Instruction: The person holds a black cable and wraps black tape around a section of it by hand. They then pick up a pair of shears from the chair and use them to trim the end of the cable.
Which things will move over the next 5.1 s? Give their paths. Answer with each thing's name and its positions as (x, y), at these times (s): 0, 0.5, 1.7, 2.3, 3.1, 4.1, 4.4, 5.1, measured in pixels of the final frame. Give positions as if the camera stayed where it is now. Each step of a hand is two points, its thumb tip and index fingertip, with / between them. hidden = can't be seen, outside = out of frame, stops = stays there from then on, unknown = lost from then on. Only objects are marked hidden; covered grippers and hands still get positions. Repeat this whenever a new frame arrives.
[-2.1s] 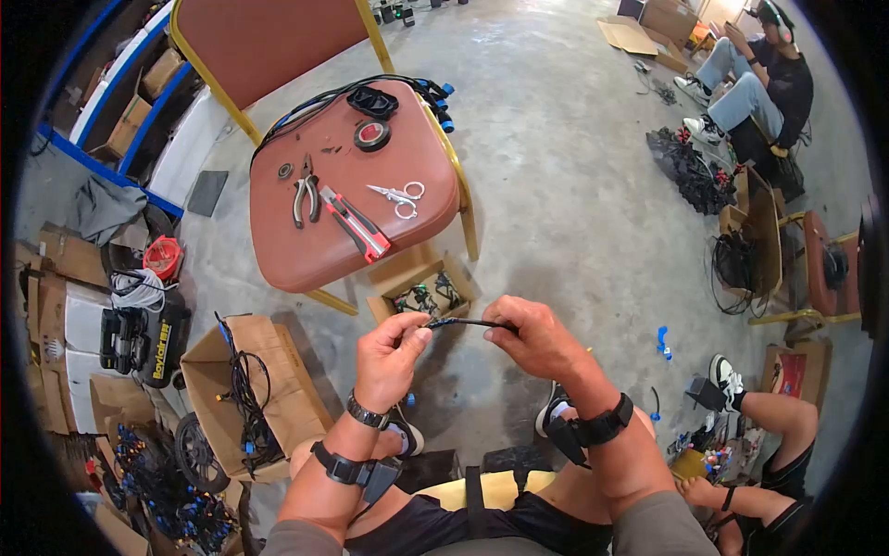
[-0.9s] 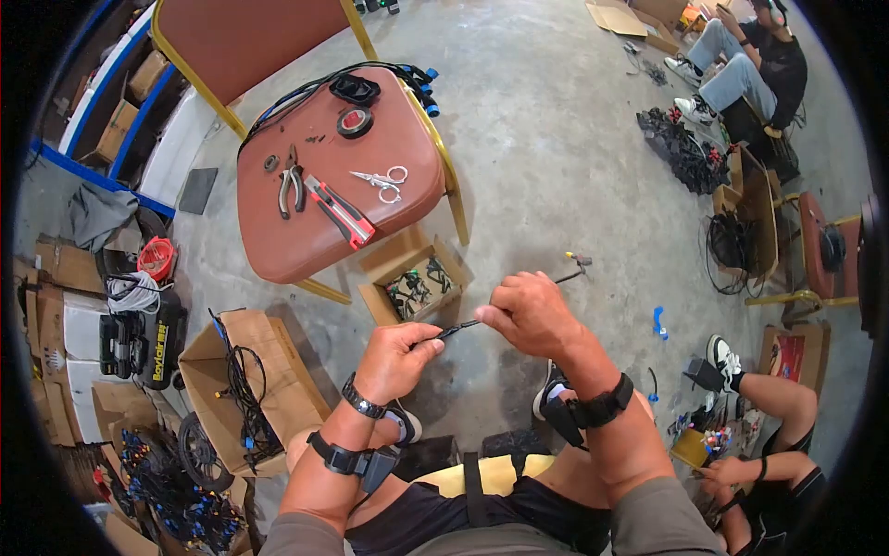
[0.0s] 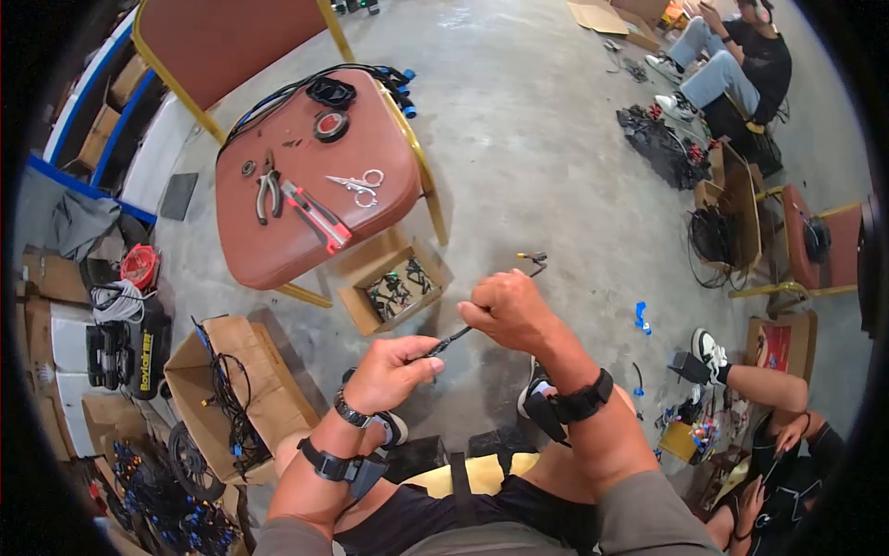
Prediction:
short black cable with connector: (458, 335) (463, 326) (425, 294) (423, 295) (395, 316) (391, 312) (405, 308) (430, 292)
small silver scissors: (357, 185) (357, 185) (357, 185) (357, 185) (353, 186) (438, 272) (428, 337) (459, 338)
left hand: (441, 364)/(443, 348) (443, 345)/(449, 341) (422, 312)/(427, 314) (425, 315)/(431, 320) (396, 349)/(411, 339) (386, 329)/(403, 315) (410, 332)/(419, 308) (434, 318)/(440, 284)
right hand: (462, 309)/(486, 315) (461, 294)/(478, 299) (432, 270)/(434, 268) (424, 271)/(427, 266) (365, 200)/(361, 177) (441, 277)/(424, 258) (434, 354)/(425, 333) (465, 366)/(450, 340)

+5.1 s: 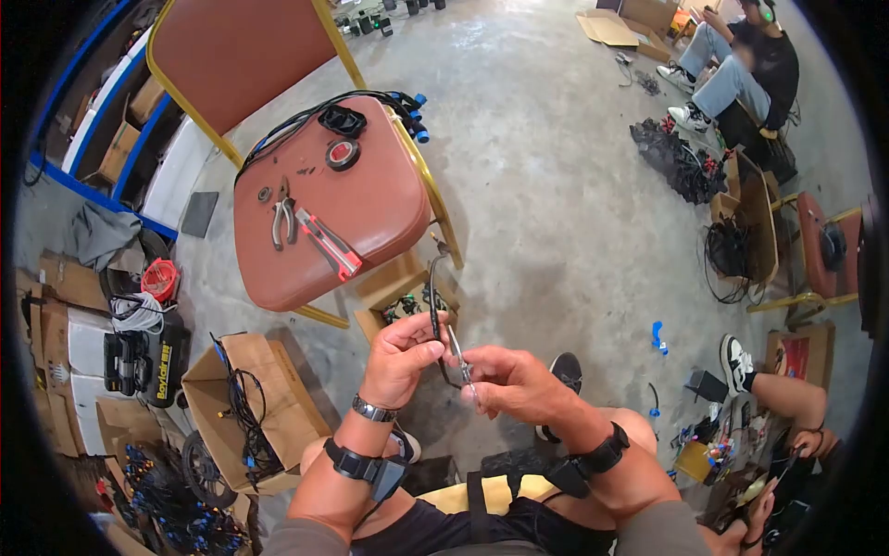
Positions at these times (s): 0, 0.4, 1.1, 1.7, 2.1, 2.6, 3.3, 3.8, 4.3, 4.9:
small silver scissors: (463, 364) (458, 376) (456, 371) (456, 377) (454, 375) (452, 376) (455, 384) (454, 384) (456, 376) (449, 375)
left hand: (437, 346)/(445, 312) (436, 352)/(441, 319) (429, 353)/(440, 321) (428, 353)/(440, 318) (430, 351)/(439, 319) (434, 352)/(439, 318) (436, 362)/(441, 328) (432, 364)/(439, 329) (424, 358)/(436, 330) (426, 346)/(436, 338)
right hand: (467, 392)/(454, 366) (462, 399)/(446, 381) (462, 393)/(448, 377) (462, 396)/(447, 381) (459, 394)/(442, 378) (454, 398)/(437, 375) (455, 406)/(439, 386) (457, 405)/(443, 390) (464, 393)/(447, 383) (453, 400)/(441, 376)

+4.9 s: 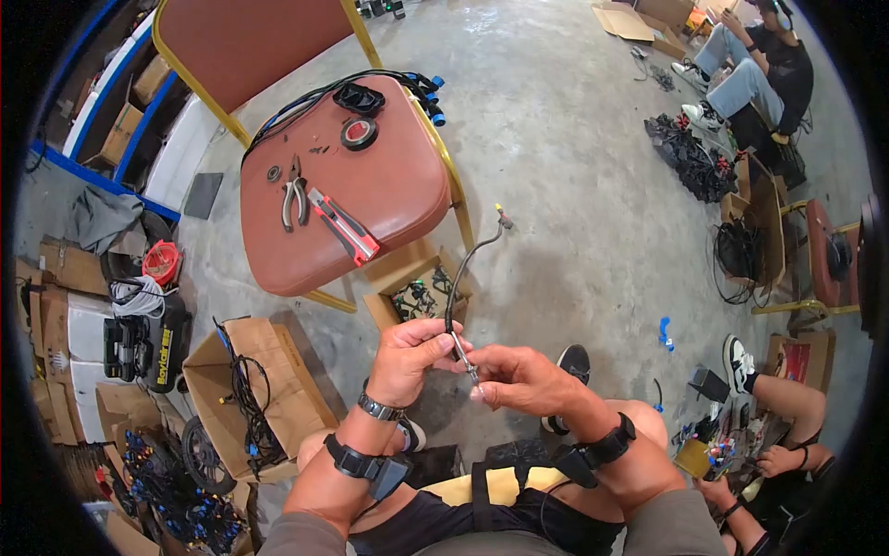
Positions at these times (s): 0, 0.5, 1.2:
right hand: (474, 394)/(461, 368) (474, 399)/(465, 377) (492, 394)/(473, 386)

